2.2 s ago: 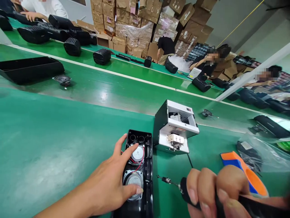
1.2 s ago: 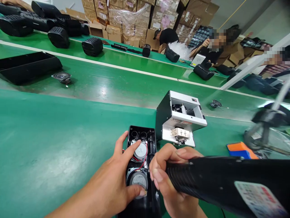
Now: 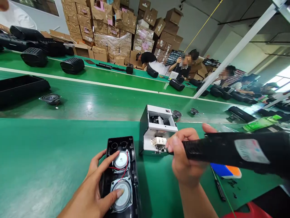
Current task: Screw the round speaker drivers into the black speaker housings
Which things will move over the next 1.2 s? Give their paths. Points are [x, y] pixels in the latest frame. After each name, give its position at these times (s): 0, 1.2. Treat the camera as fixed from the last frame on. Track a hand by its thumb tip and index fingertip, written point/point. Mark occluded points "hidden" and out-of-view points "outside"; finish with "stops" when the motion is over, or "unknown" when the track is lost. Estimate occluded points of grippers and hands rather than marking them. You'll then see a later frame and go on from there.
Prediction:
black electric screwdriver: [231, 150] [175, 210]
black speaker housing: [121, 177] [125, 189]
left hand: [117, 179]/[117, 154] [118, 190]/[121, 158]
right hand: [175, 136]/[202, 125] [154, 207]/[179, 197]

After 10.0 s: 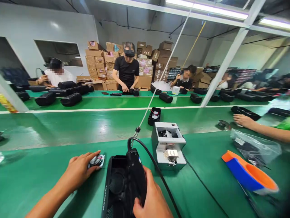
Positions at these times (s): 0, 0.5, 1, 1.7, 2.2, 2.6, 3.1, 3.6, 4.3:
black electric screwdriver: [137, 176] [139, 172] [241, 147] [189, 140] [157, 139] [154, 138] [157, 139] [166, 139] [182, 139]
black speaker housing: [118, 189] [118, 189] [118, 189] [118, 189] [140, 196] [140, 194] [140, 193] [139, 197] [134, 195]
round silver speaker driver: hidden [103, 156] [129, 181] [135, 183] [134, 180] [133, 176] [133, 175] [135, 178] [134, 182]
right hand: [140, 202]/[139, 167] [144, 203]/[142, 167] [196, 149]/[213, 136] [168, 146]/[178, 132] [147, 138]/[159, 124] [140, 144]/[147, 130] [139, 148]/[147, 133] unknown

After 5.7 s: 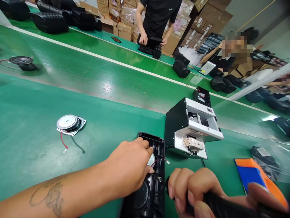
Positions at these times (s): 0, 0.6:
black electric screwdriver: [229, 207] [228, 192]
right hand: [200, 197]/[194, 208] [183, 175]/[215, 167]

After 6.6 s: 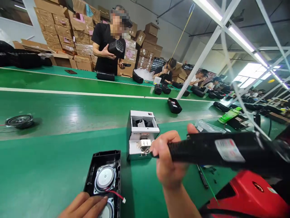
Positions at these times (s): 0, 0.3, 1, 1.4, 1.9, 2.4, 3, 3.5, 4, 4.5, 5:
black electric screwdriver: [213, 150] [195, 163] [155, 192] [156, 189] [154, 181] [176, 157] [194, 138] [190, 167] [173, 211] [164, 208] [152, 215]
black speaker housing: hidden [110, 182] [111, 189] [112, 188] [111, 188] [104, 187] [107, 190] [105, 199] [105, 202] stops
round silver speaker driver: hidden [108, 193] [110, 196] [110, 196] [110, 195] [105, 194] [110, 197] [116, 199] stops
round silver speaker driver: [105, 177] [105, 177] [105, 177] [105, 177] [105, 177] [105, 177] [94, 174] hidden hidden hidden hidden

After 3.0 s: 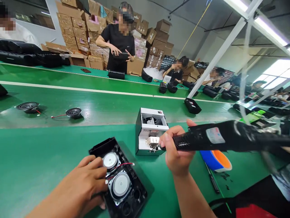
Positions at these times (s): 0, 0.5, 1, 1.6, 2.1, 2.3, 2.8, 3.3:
black electric screwdriver: [208, 137] [204, 164] [183, 204] [174, 199] [163, 204] [169, 204] [207, 159] [220, 154]
black speaker housing: [118, 179] [117, 186] [116, 188] [116, 189] [116, 189] [116, 189] [107, 187] [109, 178]
round silver speaker driver: [121, 185] [126, 187] [127, 188] [127, 187] [127, 188] [126, 187] [121, 186] [121, 187]
left hand: [105, 195]/[104, 197] [116, 216]/[130, 179] outside/[130, 176] outside/[130, 176] outside/[130, 177] outside/[130, 178] [125, 209]/[127, 177] [167, 167]/[156, 170]
right hand: [167, 132]/[187, 121] [172, 152]/[192, 142] [159, 204]/[162, 212] [155, 204]/[161, 207] [141, 206]/[147, 210] [156, 205]/outside [188, 144]/[216, 135] [206, 142]/[233, 127]

